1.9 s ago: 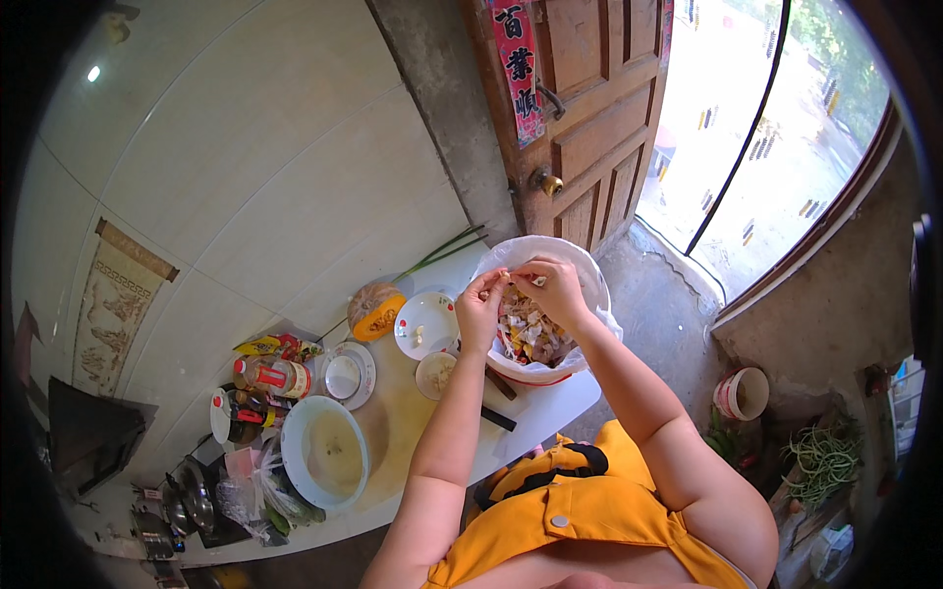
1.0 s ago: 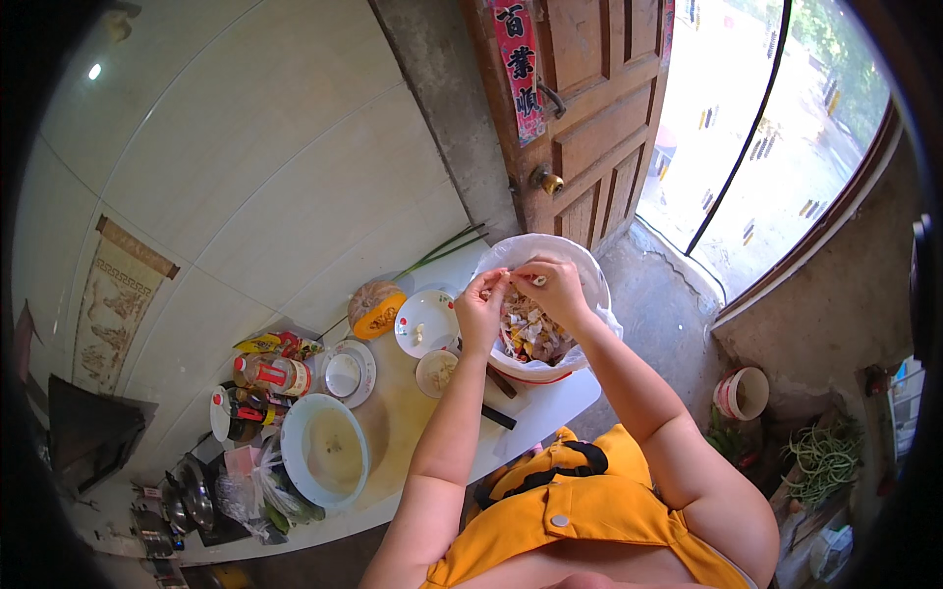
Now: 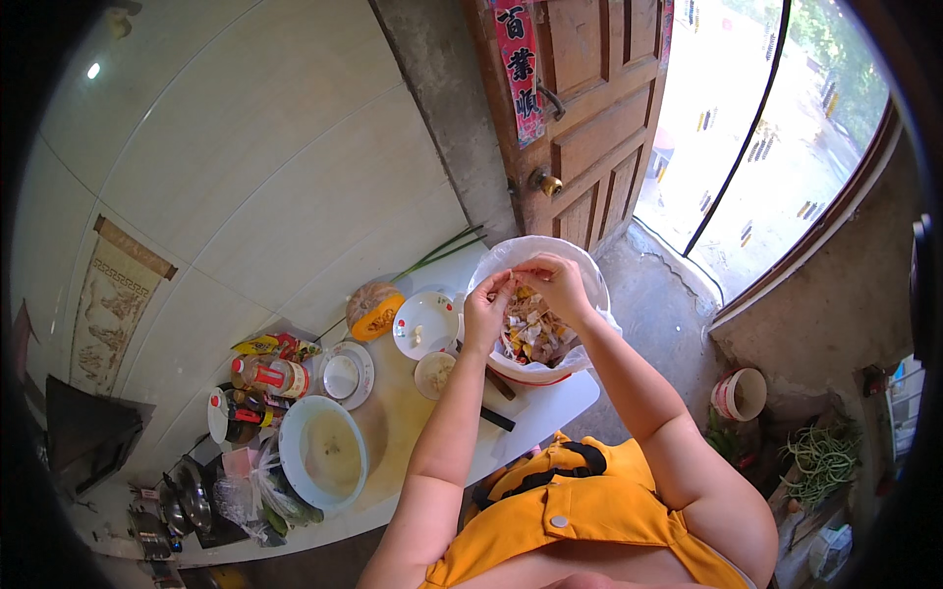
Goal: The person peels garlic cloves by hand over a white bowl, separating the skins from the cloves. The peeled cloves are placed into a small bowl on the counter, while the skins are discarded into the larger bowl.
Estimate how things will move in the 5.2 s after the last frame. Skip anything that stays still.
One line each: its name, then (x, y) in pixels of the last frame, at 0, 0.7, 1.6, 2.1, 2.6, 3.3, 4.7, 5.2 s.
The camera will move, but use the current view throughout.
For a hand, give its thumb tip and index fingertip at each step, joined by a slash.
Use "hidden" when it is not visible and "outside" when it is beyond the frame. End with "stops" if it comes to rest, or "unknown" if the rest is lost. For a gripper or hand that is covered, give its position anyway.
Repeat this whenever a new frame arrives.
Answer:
left hand: (511, 282)/(511, 273) (507, 284)/(510, 270) (492, 271)/(497, 261) (504, 280)/(506, 266) (507, 285)/(508, 269) (488, 276)/(493, 268) (506, 281)/(504, 277) (502, 277)/(506, 273)

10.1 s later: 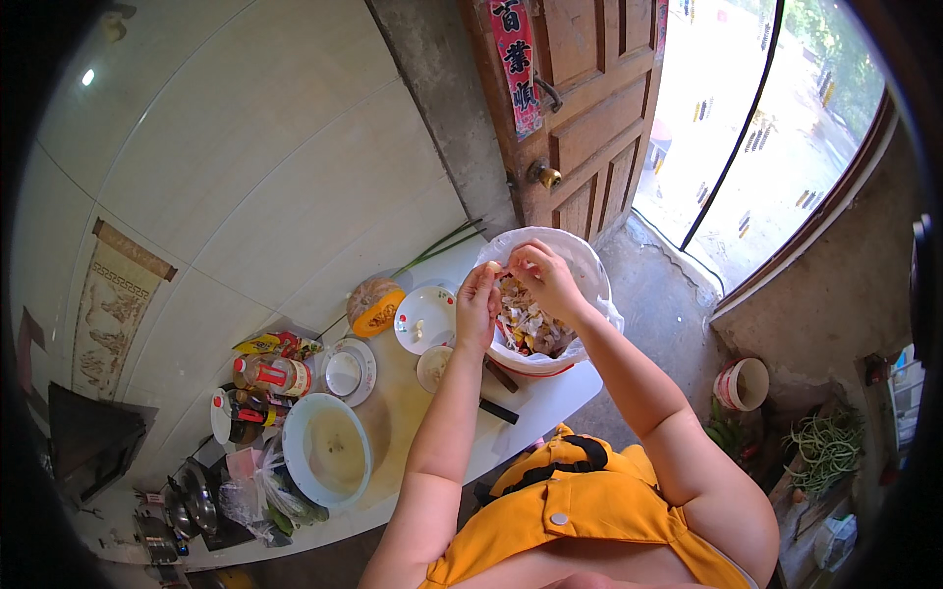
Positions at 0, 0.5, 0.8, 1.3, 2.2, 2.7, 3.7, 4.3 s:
left hand: (488, 270)/(495, 264) (501, 274)/(502, 269) (506, 277)/(504, 273) (507, 280)/(504, 270) (507, 274)/(502, 270) (491, 269)/(492, 261) (500, 273)/(500, 264) (502, 271)/(502, 262)
right hand: (516, 269)/(514, 264) (512, 269)/(514, 264) (515, 267)/(515, 269) (515, 268)/(516, 267) (518, 261)/(517, 263) (524, 249)/(517, 255) (513, 278)/(514, 267) (517, 274)/(518, 265)

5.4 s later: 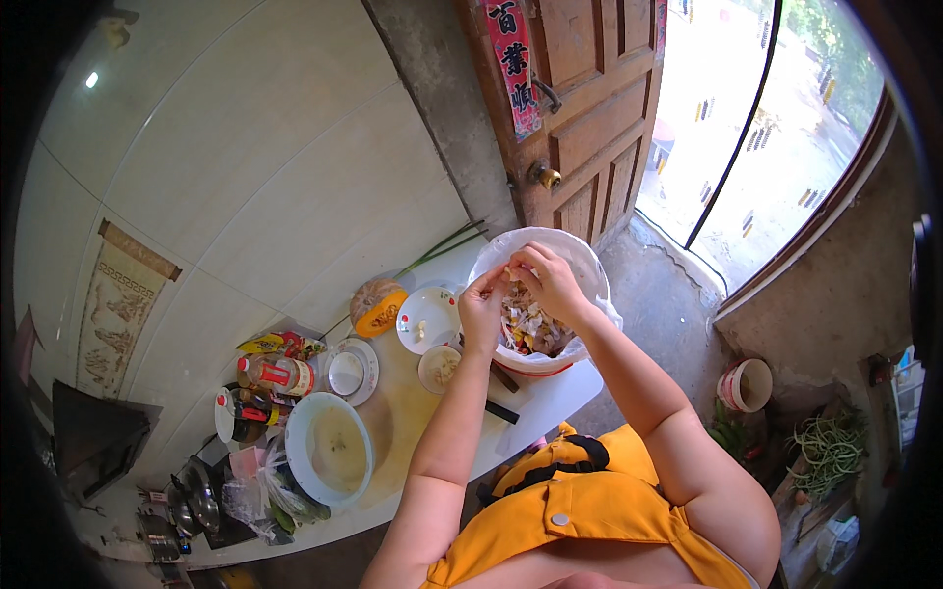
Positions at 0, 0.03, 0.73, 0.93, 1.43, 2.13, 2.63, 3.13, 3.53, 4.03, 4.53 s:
garlic clove: (505, 269) (505, 270) (505, 267) (502, 265) (480, 270) (414, 321) (430, 328) (427, 327) stops
garlic clove: hidden hidden hidden hidden hidden hidden hidden (442, 335) (419, 321) (460, 285) (499, 273)
left hand: (505, 275)/(504, 266) (505, 275)/(504, 266) (503, 274)/(503, 265) (501, 273)/(501, 264) (475, 273)/(476, 261) (410, 321)/(414, 319) (432, 331)/(432, 332) (434, 332)/(440, 335) (385, 326)/(407, 311) (448, 290)/(458, 276) (500, 276)/(496, 264)
right hand: (515, 270)/(518, 265) (515, 270)/(518, 265) (515, 270)/(517, 263) (515, 272)/(518, 268) (522, 274)/(523, 272) (516, 297)/(514, 277) (437, 322)/(433, 319) (453, 337)/(445, 331) (424, 329)/(420, 315) (464, 294)/(462, 281) (505, 277)/(504, 267)

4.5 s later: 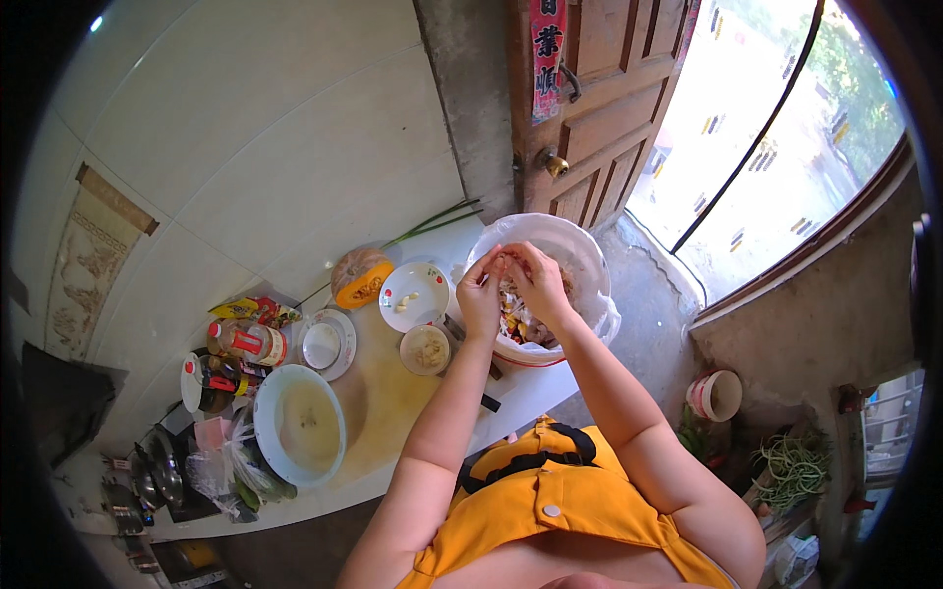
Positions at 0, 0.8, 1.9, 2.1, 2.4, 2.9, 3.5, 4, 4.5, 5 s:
garlic clove: (501, 256) (519, 252) (519, 261) (520, 263) (520, 265) (519, 258) stops
left hand: (501, 259)/(497, 247) (484, 251)/(492, 247) (514, 268)/(517, 257) (516, 270)/(519, 260) (519, 272)/(519, 262) (512, 261)/(513, 257) (510, 270)/(517, 256) (513, 269)/(514, 259) (509, 265)/(506, 259) (508, 262)/(507, 259)
right hand: (507, 261)/(507, 250) (526, 252)/(519, 256) (524, 263)/(519, 264) (526, 266)/(523, 267) (526, 268)/(524, 268) (535, 259)/(534, 261) (525, 268)/(525, 260) stops

